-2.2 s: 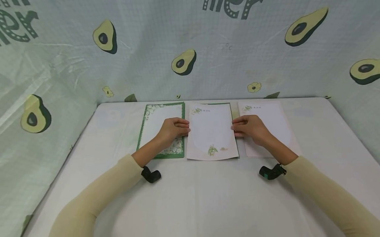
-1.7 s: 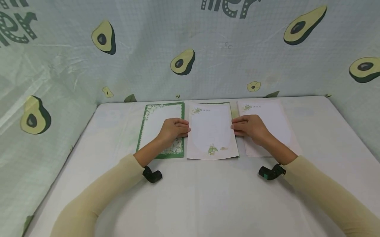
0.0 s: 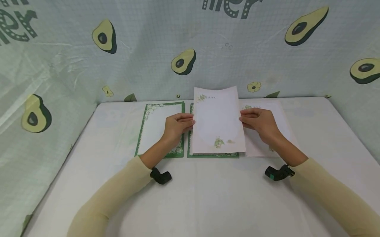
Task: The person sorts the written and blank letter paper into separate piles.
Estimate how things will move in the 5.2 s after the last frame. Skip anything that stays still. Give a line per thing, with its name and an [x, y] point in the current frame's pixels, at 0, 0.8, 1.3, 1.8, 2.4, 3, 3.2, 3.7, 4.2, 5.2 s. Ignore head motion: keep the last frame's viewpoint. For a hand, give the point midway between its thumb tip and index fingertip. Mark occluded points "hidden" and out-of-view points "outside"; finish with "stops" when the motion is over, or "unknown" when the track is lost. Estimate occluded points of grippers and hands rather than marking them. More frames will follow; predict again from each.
pink floral letter paper: [217, 120] [223, 120] [227, 120] [232, 121] [238, 120] [245, 118] [247, 117] [255, 117] [260, 118] [262, 117]
left hand: [191, 118] [196, 119] [200, 119] [206, 120] [211, 119] [217, 117] [219, 116] [225, 116] [231, 117] [232, 118]
right hand: [237, 115] [244, 115] [248, 116] [252, 116] [260, 116] [267, 115] [269, 115] [276, 115] [282, 114] [284, 113]

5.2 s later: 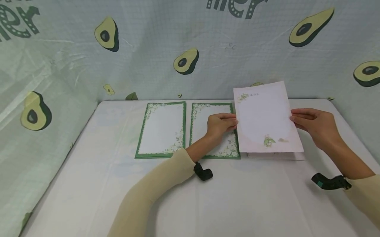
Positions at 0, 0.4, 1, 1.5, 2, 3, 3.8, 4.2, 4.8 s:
pink floral letter paper: [265, 118] [269, 119] [273, 124] [271, 126] stops
left hand: [234, 119] [239, 119] [244, 122] [243, 123] [243, 123] [208, 119] [185, 122] stops
right hand: [287, 115] [291, 116] [292, 121] [291, 123] [291, 124] [287, 122] [253, 126] [242, 128] [236, 125]

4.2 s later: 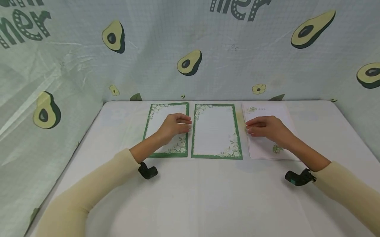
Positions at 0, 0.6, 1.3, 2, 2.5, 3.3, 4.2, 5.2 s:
green-bordered letter paper: [216, 130] [216, 130] [216, 131] [215, 131] [215, 130] [215, 128] [210, 126] [204, 124]
left hand: [188, 123] [190, 123] [192, 123] [191, 124] [191, 124] [189, 123] [185, 122] [179, 122]
right hand: [244, 128] [238, 126] [234, 126] [233, 126] [234, 126] [234, 124] [231, 122] [225, 121]

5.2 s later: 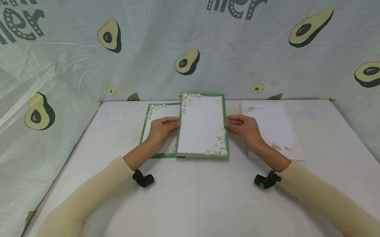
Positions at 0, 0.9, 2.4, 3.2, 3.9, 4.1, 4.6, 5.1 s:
green-bordered letter paper: [202, 124] [197, 122] [184, 122] [179, 122] [173, 122] [172, 123] [168, 123] [166, 123]
left hand: [177, 122] [171, 120] [159, 121] [153, 121] [147, 120] [146, 120] [144, 120] [141, 120]
right hand: [223, 121] [218, 121] [205, 119] [199, 119] [193, 119] [192, 119] [188, 120] [185, 120]

